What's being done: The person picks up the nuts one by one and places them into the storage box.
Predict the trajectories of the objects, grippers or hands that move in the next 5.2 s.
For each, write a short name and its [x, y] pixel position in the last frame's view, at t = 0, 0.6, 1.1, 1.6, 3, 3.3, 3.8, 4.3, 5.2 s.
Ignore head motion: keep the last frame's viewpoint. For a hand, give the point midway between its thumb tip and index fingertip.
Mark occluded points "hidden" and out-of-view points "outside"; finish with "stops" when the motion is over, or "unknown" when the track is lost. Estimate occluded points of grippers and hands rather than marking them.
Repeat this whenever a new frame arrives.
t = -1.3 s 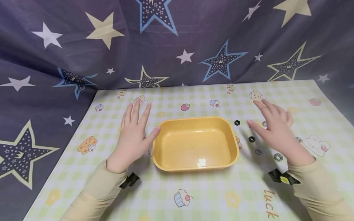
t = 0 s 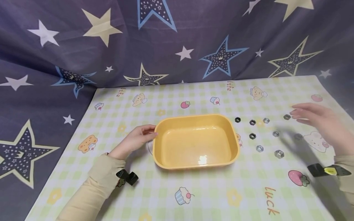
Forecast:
silver hex nut: [298, 136] [298, 136] [298, 136] [298, 136] [299, 137] [300, 137] [300, 136] [299, 134] [294, 123]
right hand: [288, 109] [298, 118] [295, 130] [294, 135] [292, 137] [293, 138] [293, 137] [295, 132] [286, 123]

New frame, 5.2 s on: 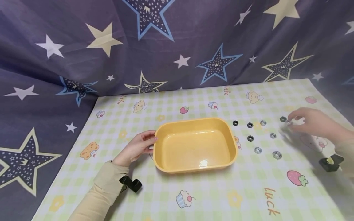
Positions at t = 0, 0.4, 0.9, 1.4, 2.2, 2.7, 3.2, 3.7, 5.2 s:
silver hex nut: [288, 123] [276, 119] [258, 112] [235, 105] [195, 113] [172, 123] [166, 133] [169, 140] [173, 146]
right hand: [281, 124] [270, 119] [253, 112] [230, 107] [191, 113] [170, 124] [164, 134] [166, 141] [171, 147]

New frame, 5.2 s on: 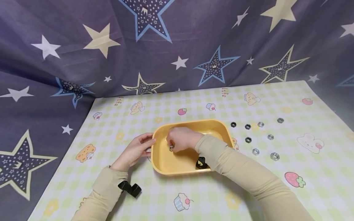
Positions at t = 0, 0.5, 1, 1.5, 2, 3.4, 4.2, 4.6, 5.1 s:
right hand: [169, 148] [168, 148] [167, 146] [169, 136] [188, 127] [262, 115] [277, 118] [274, 121] [274, 122]

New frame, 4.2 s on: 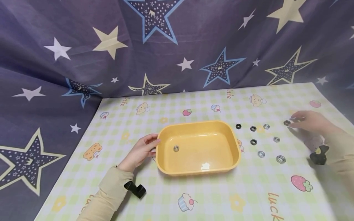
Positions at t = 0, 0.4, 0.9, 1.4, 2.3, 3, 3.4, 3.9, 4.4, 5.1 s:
dark hex nut: [287, 123] [286, 123] [286, 123] [286, 123] [290, 117] [285, 111] [277, 109] [263, 107] [246, 108] [221, 111]
right hand: [284, 120] [280, 123] [281, 124] [281, 124] [283, 117] [279, 112] [270, 110] [257, 107] [241, 108] [217, 112]

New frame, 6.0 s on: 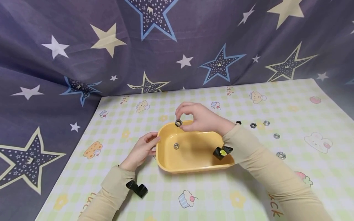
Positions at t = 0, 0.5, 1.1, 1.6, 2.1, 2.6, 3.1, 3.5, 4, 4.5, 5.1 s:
dark hex nut: [179, 123] [175, 135] [176, 141] [179, 143] [181, 145] [182, 146] stops
right hand: [175, 124] [171, 135] [173, 141] [176, 143] [178, 145] [179, 146] [180, 145] [181, 146] [181, 145] [178, 145] [184, 138]

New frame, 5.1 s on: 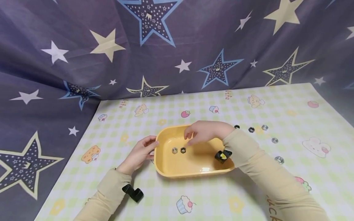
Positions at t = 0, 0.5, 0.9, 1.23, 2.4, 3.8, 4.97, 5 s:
right hand: [183, 142] [205, 138] [216, 136] [229, 137] [271, 155] [271, 163] stops

